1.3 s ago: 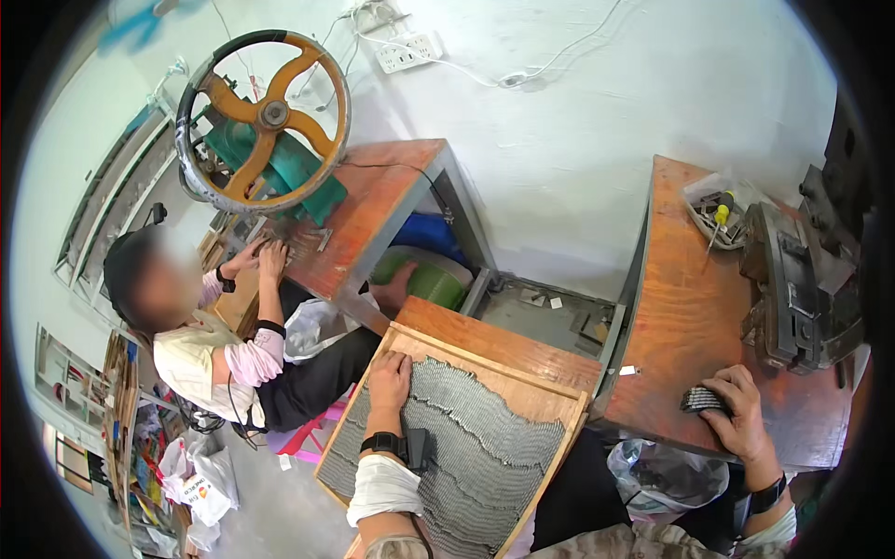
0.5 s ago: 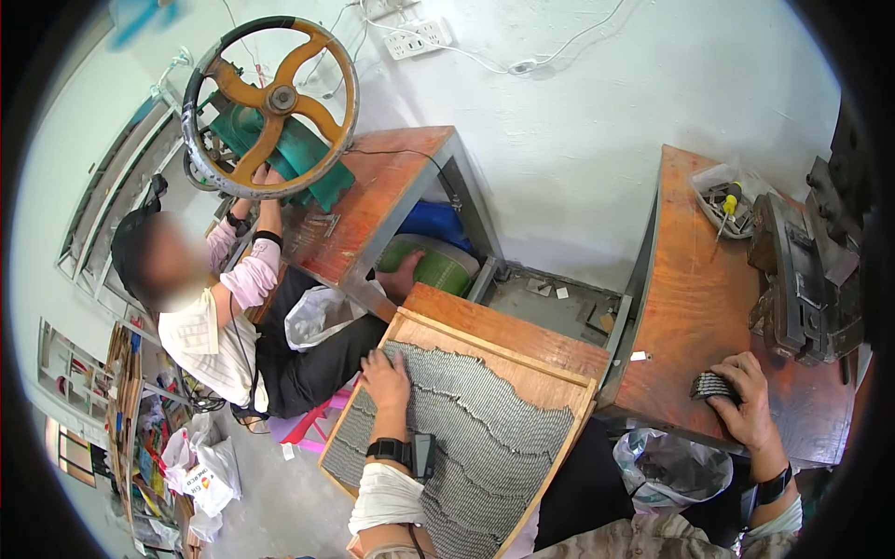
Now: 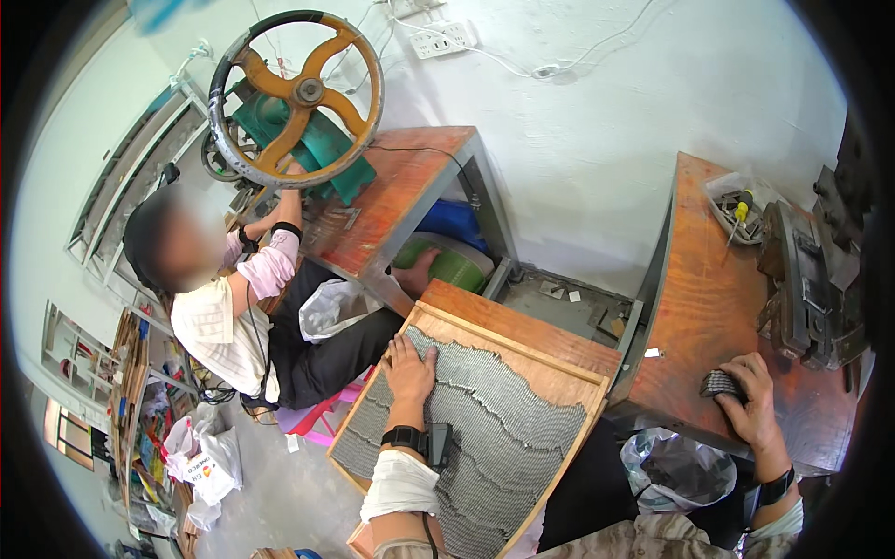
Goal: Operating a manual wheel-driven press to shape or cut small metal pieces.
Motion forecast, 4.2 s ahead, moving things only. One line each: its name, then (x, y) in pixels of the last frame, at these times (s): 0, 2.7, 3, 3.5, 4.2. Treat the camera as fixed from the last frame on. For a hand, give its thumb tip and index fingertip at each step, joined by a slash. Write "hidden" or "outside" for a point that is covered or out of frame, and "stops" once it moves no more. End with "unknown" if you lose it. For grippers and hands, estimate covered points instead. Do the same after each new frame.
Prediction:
left hand: (432, 349)/(401, 337) (347, 439)/(337, 426) (344, 438)/(337, 432) (341, 443)/(336, 436) (347, 449)/(340, 443)

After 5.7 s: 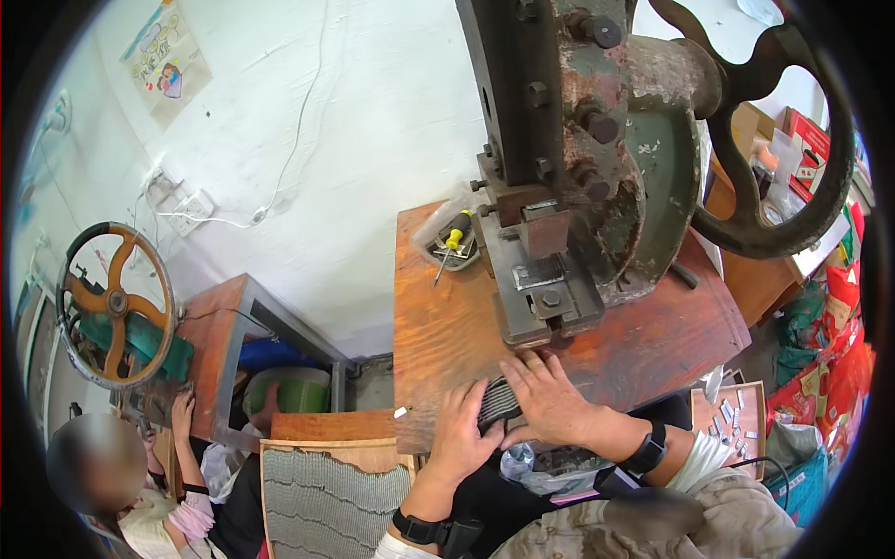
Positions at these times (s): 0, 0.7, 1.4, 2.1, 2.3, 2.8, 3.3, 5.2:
stack of ridged metal strips: (499, 400) (503, 387) (498, 266) (524, 279) (527, 271) (530, 271) (541, 270) (506, 272)
left hand: (500, 422)/(487, 382) (510, 403)/(479, 367) (523, 268)/(486, 251) (494, 266)/(489, 242) (506, 274)/(501, 245) (510, 275)/(508, 245) (522, 276)/(520, 244) (522, 276)/(492, 259)
right hand: (511, 433)/(506, 361) (530, 405)/(520, 355) (576, 311)/(582, 294) (551, 297)/(564, 267) (543, 290)/(560, 244) (535, 290)/(555, 233) unknown

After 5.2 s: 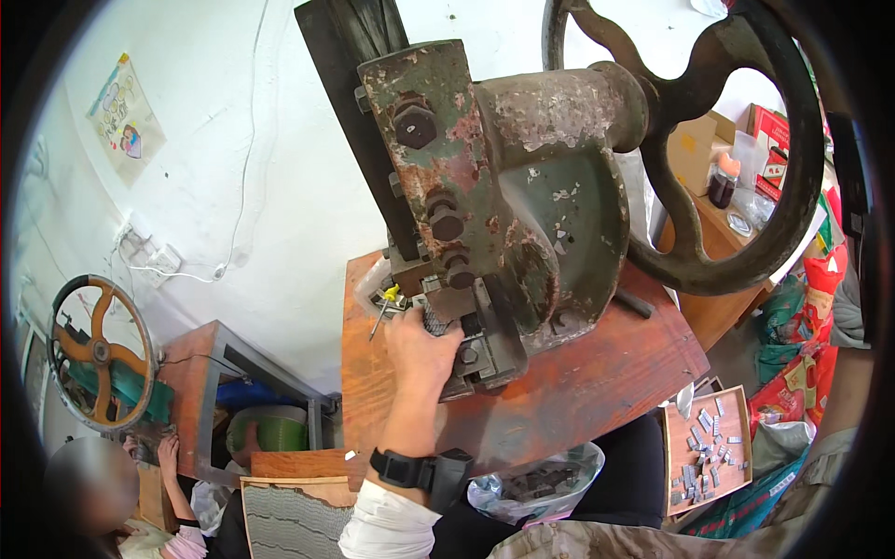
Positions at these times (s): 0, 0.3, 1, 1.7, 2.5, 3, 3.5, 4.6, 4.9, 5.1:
stack of ridged metal strips: (439, 321) (387, 393) (491, 425) (421, 464) (474, 434) (483, 425) (493, 441) hidden hidden hidden
left hand: (454, 325)/(427, 308) (415, 400)/(391, 386) (492, 446)/(468, 420) (382, 450)/(428, 445) (486, 447)/(434, 407) (483, 445)/(450, 408) (515, 442)/(477, 424) (532, 527)/(532, 517) (486, 487)/(470, 486) (498, 486)/(496, 492)

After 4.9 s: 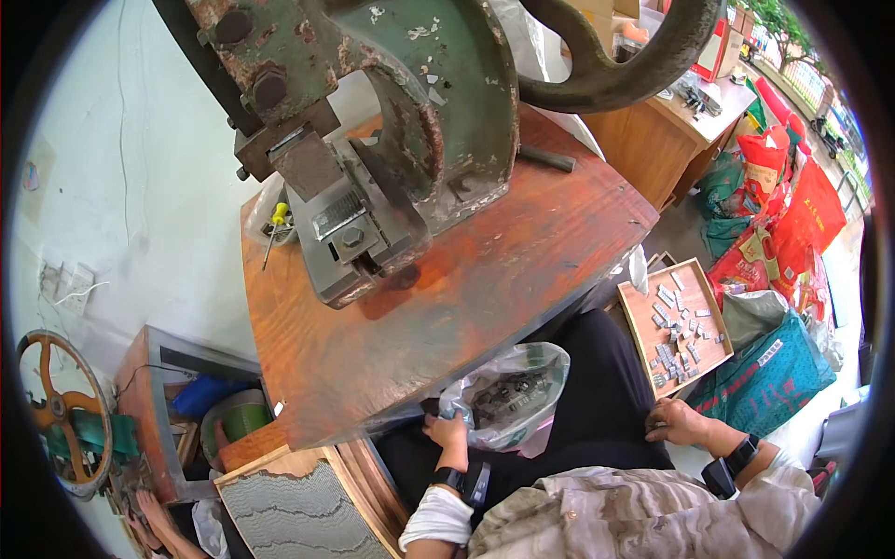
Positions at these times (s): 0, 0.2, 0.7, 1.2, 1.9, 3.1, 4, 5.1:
stack of ridged metal strips: hidden hidden hidden hidden outside (362, 358) (298, 338) (354, 219)
clear plastic bag of metal pieces: (506, 398) (519, 397) (506, 393) (506, 381) (508, 377) (498, 399) stops
left hand: (456, 412)/(440, 415) (468, 408)/(468, 415) (459, 411)/(443, 400) (353, 534)/(344, 535) outside (357, 390)/(339, 363) (316, 348)/(297, 331) (329, 227)/(324, 206)
right hand: (646, 442)/(647, 433) (653, 445)/(653, 437) (565, 411)/(541, 389) (567, 379)/(555, 367) (571, 406)/(559, 393) (466, 392)/(436, 368) (455, 356)/(424, 322) (359, 232)/(373, 182)

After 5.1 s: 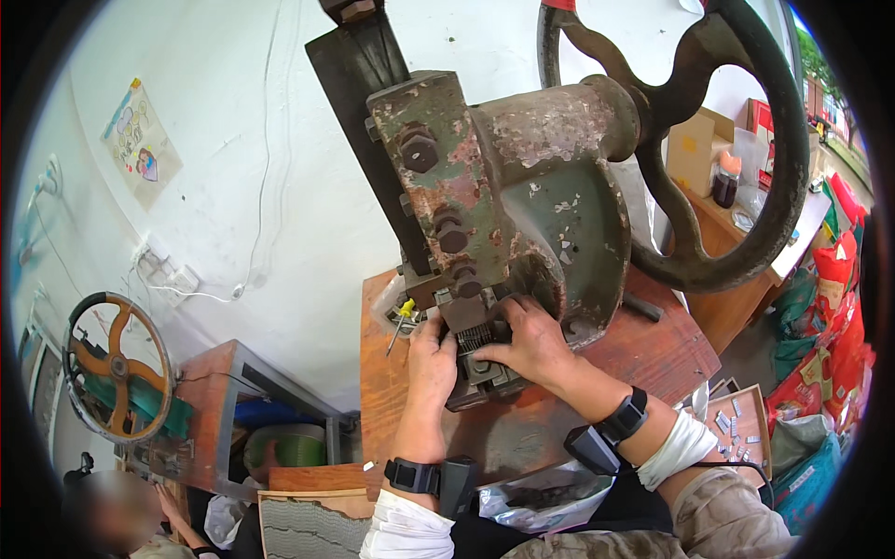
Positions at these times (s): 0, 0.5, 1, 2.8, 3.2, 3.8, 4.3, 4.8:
stack of ridged metal strips: (475, 337) (470, 340) (470, 340) (421, 425) (474, 427) (431, 491) (530, 487) hidden
left hand: (451, 335)/(449, 315) (454, 347)/(451, 320) (461, 348)/(457, 321) (437, 430)/(414, 417) (486, 436)/(448, 418) (387, 475)/(441, 475) (535, 487)/(532, 484) outside
right hand: (479, 351)/(497, 312) (635, 242)/(650, 190) (754, 170)/(762, 163) (701, 361)/(698, 350) (613, 403)/(612, 392) (613, 397)/(615, 388) (615, 394)/(617, 385) (642, 381)/(639, 374)

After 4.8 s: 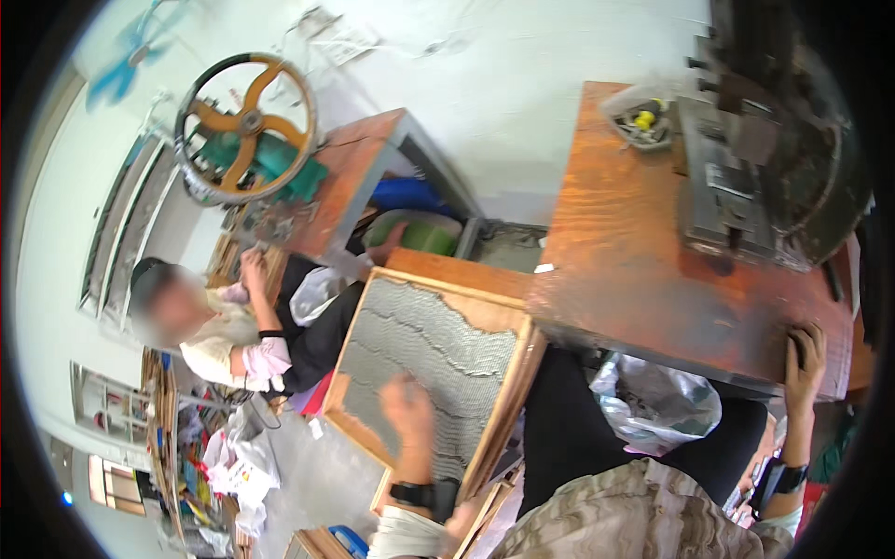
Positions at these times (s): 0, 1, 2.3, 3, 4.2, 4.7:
stack of ridged metal strips: hidden (353, 404) (698, 188) (702, 179) (717, 182) (717, 182)
left hand: (424, 388)/(414, 380) (356, 412)/(344, 394) (701, 164)/(680, 145) (674, 172)/(679, 149) (679, 183)/(684, 159) (679, 181)/(679, 160)
right hand: (795, 343)/(797, 334) (810, 331)/(810, 321) (770, 340)/(778, 329) (700, 197)/(734, 164) unknown

